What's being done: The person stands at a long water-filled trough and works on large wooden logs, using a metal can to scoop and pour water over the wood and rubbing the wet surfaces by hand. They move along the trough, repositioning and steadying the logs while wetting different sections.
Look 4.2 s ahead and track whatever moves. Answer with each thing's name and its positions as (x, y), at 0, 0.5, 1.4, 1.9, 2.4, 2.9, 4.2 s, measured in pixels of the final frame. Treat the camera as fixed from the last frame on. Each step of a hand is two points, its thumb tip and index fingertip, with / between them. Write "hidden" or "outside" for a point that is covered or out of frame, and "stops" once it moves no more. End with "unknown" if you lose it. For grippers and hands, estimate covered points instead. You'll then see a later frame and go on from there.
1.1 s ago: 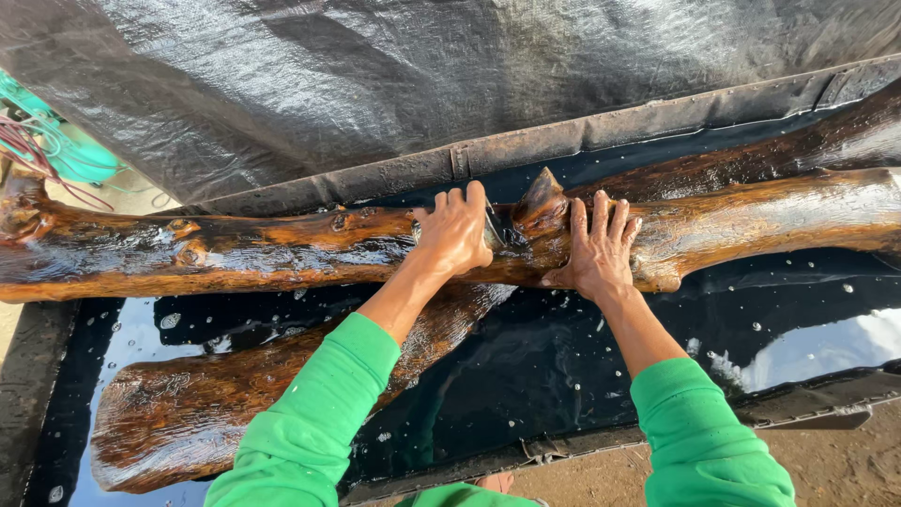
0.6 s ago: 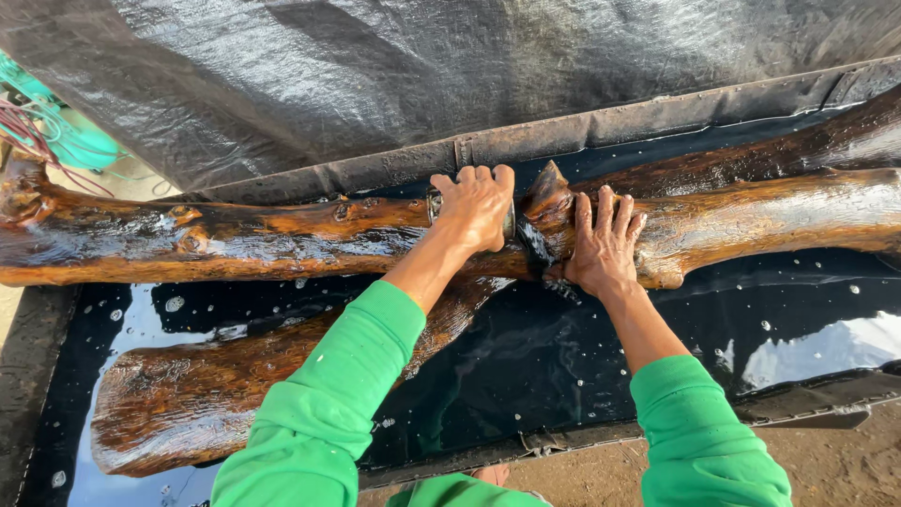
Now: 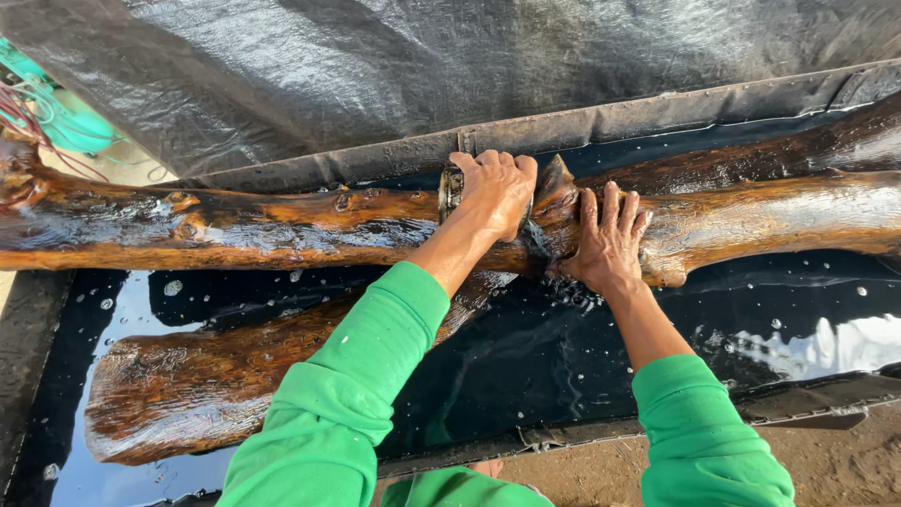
metal can: (481, 199) (473, 292) (482, 385) (489, 319) (486, 369) (494, 389) (507, 389)
left hand: (505, 232)/(515, 162) (485, 325)/(461, 256) (500, 392)/(468, 346) (512, 305)/(486, 299) (506, 376)/(465, 335) (516, 394)/(480, 348) (529, 398)/(500, 349)

